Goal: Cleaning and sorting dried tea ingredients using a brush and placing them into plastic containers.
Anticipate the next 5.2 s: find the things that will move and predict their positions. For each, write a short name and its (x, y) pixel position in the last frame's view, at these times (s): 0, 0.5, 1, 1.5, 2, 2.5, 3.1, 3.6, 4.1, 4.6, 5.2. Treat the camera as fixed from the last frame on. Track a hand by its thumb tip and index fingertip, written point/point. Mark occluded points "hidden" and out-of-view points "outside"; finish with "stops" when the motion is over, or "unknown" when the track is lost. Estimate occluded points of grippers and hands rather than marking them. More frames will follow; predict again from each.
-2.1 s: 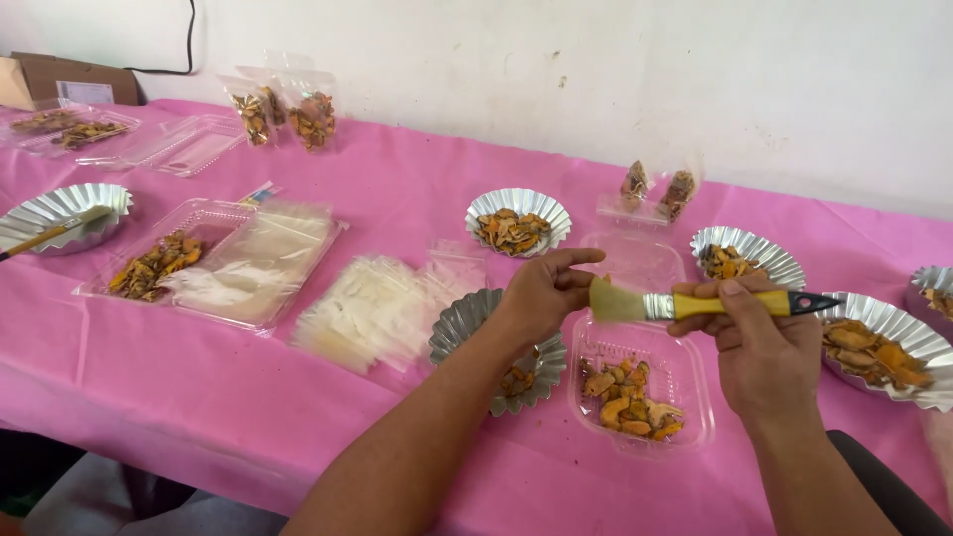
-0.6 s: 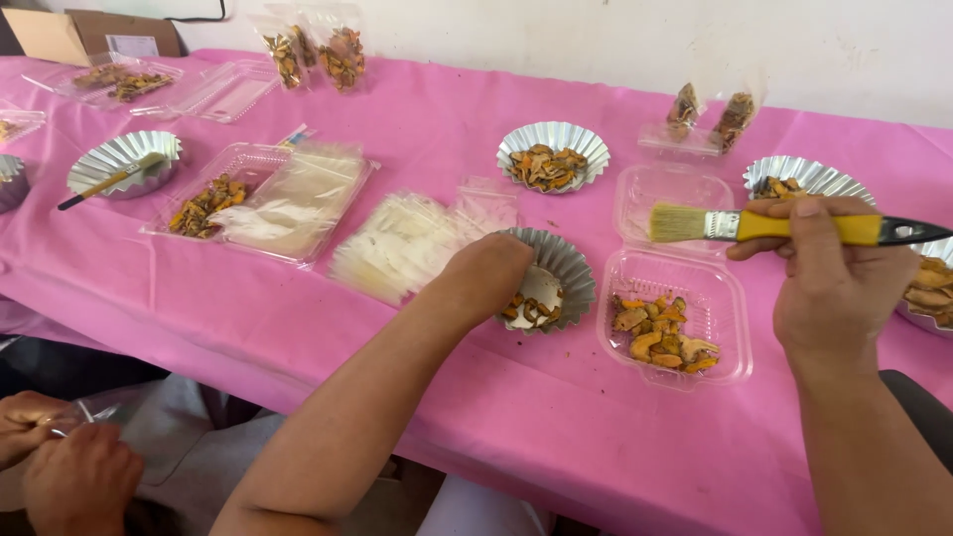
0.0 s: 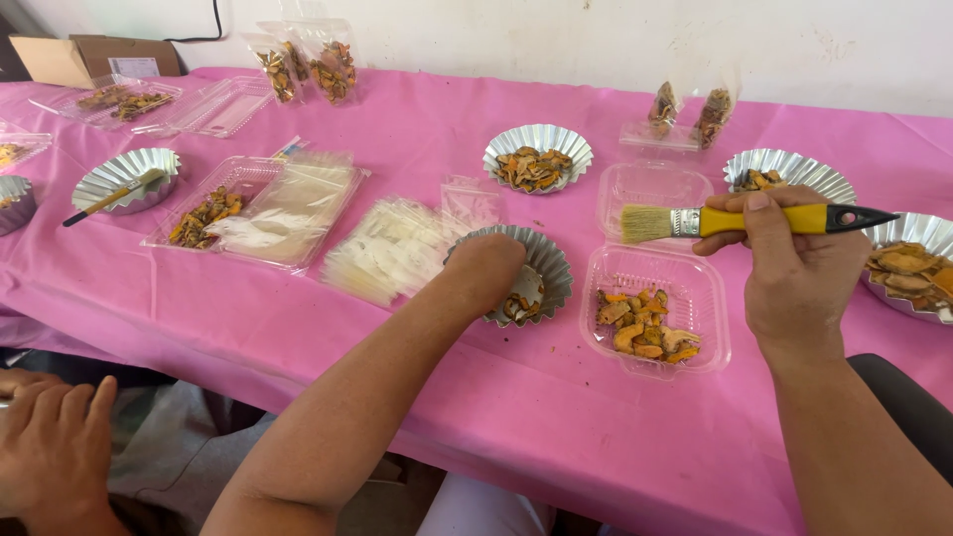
yellow-handled paintbrush: (752, 220) (747, 217) (756, 215) (707, 237) (674, 252) (687, 244) (676, 224) (711, 267) (779, 223) (762, 227) (752, 230)
dried orange root slice: hidden (549, 240) (610, 218) (594, 222) (631, 237) (642, 236) (633, 229) (618, 218) hidden hidden hidden
left hand: (482, 285)/(496, 283) (545, 240)/(554, 230) (601, 226)/(601, 183) (595, 223)/(595, 171) (624, 245)/(631, 188) (635, 245)/(634, 190) (626, 229)/(629, 222) (608, 217)/(614, 208) (638, 281)/(659, 277) (489, 270)/(503, 279) (506, 290)/(518, 300)
right hand: (755, 196)/(748, 207) (750, 193)/(733, 205) (755, 194)/(732, 204) (698, 223)/(683, 230) (636, 255)/(641, 235) (652, 244)/(658, 232) (652, 247)/(642, 231) (728, 257)/(695, 251) (801, 194)/(769, 210) (772, 202)/(754, 215) (762, 205)/(747, 219)

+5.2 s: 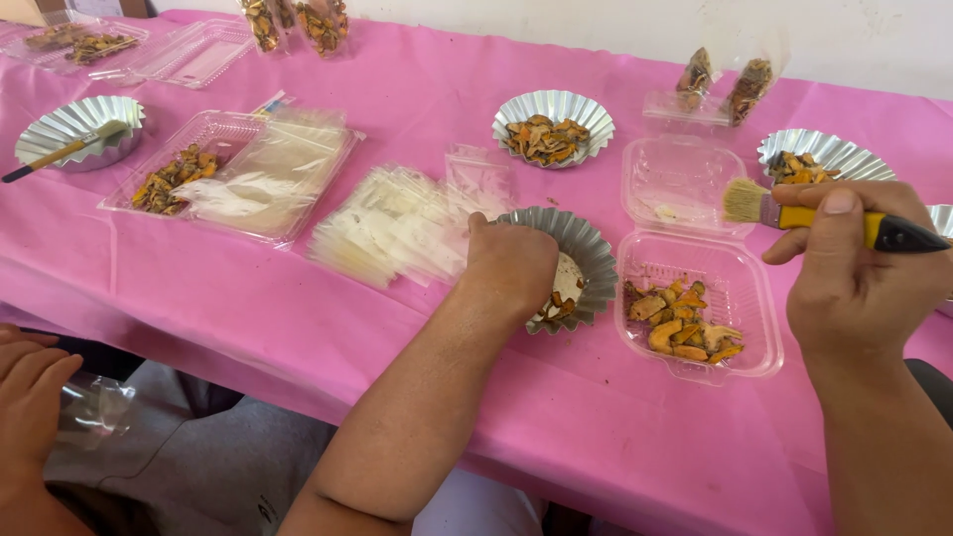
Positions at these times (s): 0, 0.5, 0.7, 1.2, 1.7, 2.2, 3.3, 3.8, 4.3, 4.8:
yellow-handled paintbrush: (819, 219) (810, 221) (806, 220) (803, 225) (789, 228) (770, 235) (783, 229) (793, 234) (791, 236) (817, 207)
dried orange root slice: hidden hidden hidden hidden (551, 248) (581, 244) (621, 203) (630, 199) (635, 213) (636, 208)
left hand: (517, 273)/(530, 285) (515, 255)/(532, 270) (516, 284)/(534, 286) (527, 252)/(534, 249) (528, 249)/(532, 251) (576, 249)/(583, 249) (618, 214)/(626, 205) (620, 215)/(626, 204) (629, 221)/(632, 212) (626, 213)/(634, 211)
right hand: (839, 190)/(811, 206) (821, 192)/(797, 207) (818, 192)/(792, 207) (812, 196)/(779, 213) (790, 203)/(764, 212) (785, 221)/(743, 212) (837, 210)/(781, 216) (841, 201)/(779, 217) (821, 198)/(771, 212) (868, 176)/(804, 201)

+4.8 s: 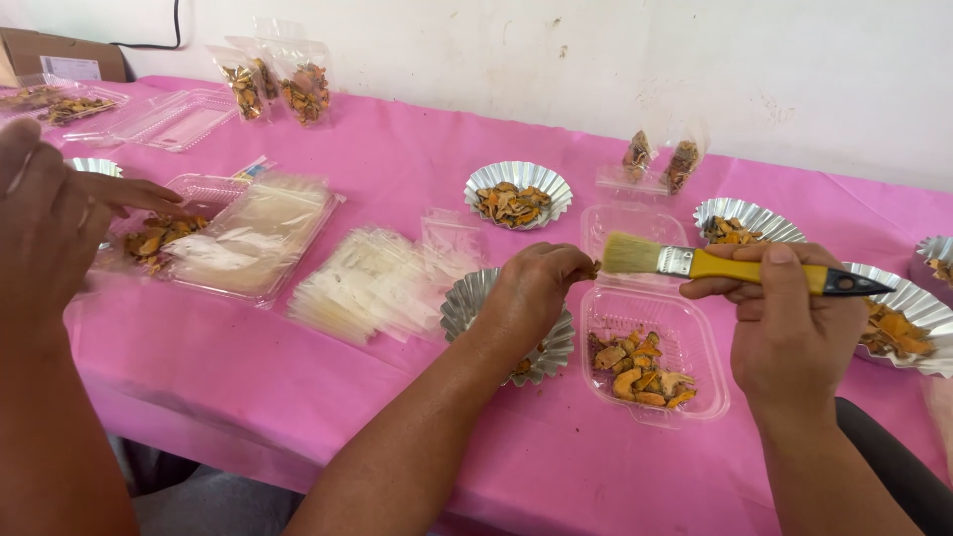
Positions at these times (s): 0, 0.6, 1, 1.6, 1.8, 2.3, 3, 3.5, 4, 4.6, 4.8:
yellow-handled paintbrush: (739, 270) (747, 267) (749, 268) (747, 269) (745, 269) (678, 284) (674, 295) (677, 273) (762, 250) (760, 252) (751, 254)
dried orange root slice: (594, 268) (651, 342) hidden hidden hidden hidden hidden hidden hidden hidden hidden
dried orange root slice: hidden hidden hidden hidden hidden (533, 301) (544, 286) (544, 282) (618, 330) hidden hidden
left hand: (586, 272)/(593, 270) (616, 362)/(637, 358) (512, 314)/(515, 320) (503, 354)/(498, 354) (510, 372)/(493, 350) (528, 293)/(533, 296) (541, 280)/(541, 273) (539, 275)/(539, 270) (617, 316)/(628, 318) (531, 327)/(532, 323) (510, 362)/(538, 344)
right hand: (772, 246)/(728, 265) (762, 241)/(738, 254) (765, 242)/(744, 257) (759, 242)/(739, 258) (755, 244)/(740, 256) (699, 277)/(664, 280) (687, 270)/(663, 285) (705, 253)/(676, 259) (789, 226)/(764, 245) (783, 227)/(765, 243) (773, 229)/(757, 243)

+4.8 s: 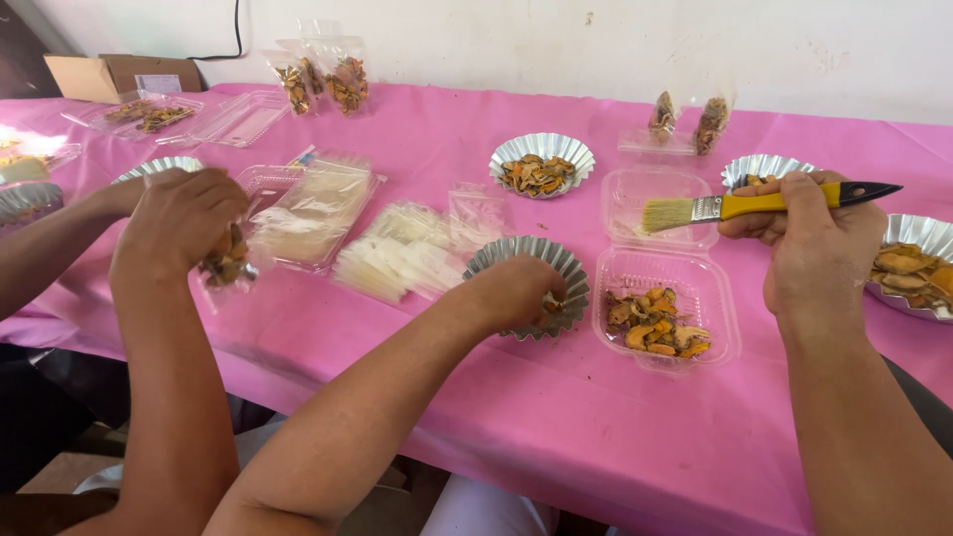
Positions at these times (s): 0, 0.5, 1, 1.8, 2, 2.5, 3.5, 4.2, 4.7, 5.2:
yellow-handled paintbrush: (765, 203) (756, 204) (672, 236) (775, 196) (788, 193) (778, 199) (750, 209) (645, 257) (669, 253) (741, 198)
dried orange root slice: hidden (539, 281) (547, 245) (595, 244) hidden hidden hidden hidden hidden hidden
dried orange root slice: hidden hidden (508, 282) (508, 282) (508, 282) hidden hidden (549, 246) (558, 248) (626, 272)
left hand: (531, 319)/(559, 304) (523, 282)/(537, 286) (541, 239)/(543, 228) (599, 254)/(599, 245) (660, 296)/(657, 296) (640, 285)/(689, 279) (505, 280)/(505, 287) (543, 249)/(545, 226) (548, 248)/(546, 223) (619, 269)/(623, 250)
right hand: (788, 175)/(772, 191) (778, 174)/(762, 189) (694, 211)/(664, 219) (804, 164)/(790, 186) (817, 162)/(805, 186) (802, 167)/(786, 190) (767, 176)/(753, 195) (649, 236)/(631, 251) (679, 229)/(656, 241) (761, 177)/(746, 188)

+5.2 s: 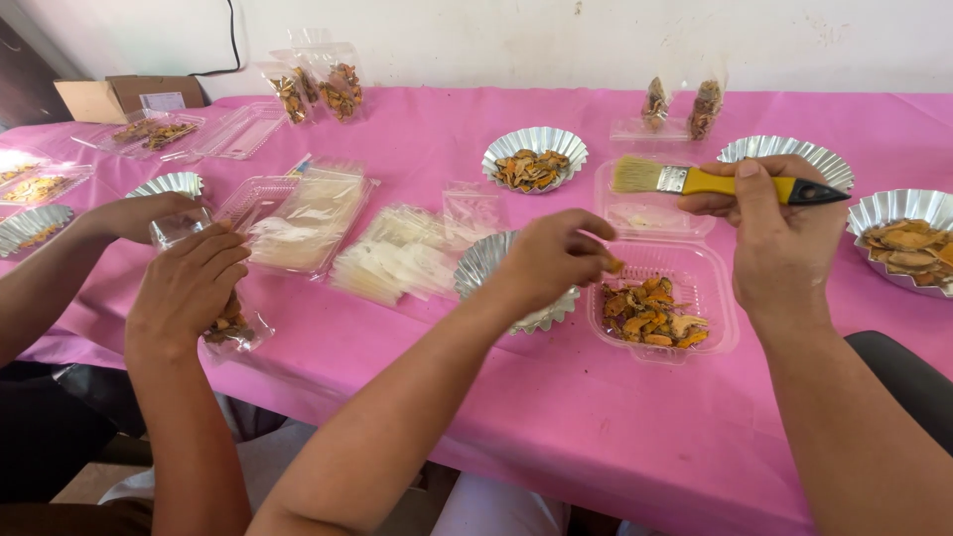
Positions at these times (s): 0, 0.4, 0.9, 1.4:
yellow-handled paintbrush: (725, 185) (725, 184) (712, 235) (770, 352)
left hand: (609, 262)/(613, 243) (547, 288)/(623, 257) (432, 372)/(455, 348) (417, 385)/(442, 365)
right hand: (744, 161)/(730, 174) (743, 163)/(732, 174) (702, 268)/(683, 242) (805, 371)/(760, 333)

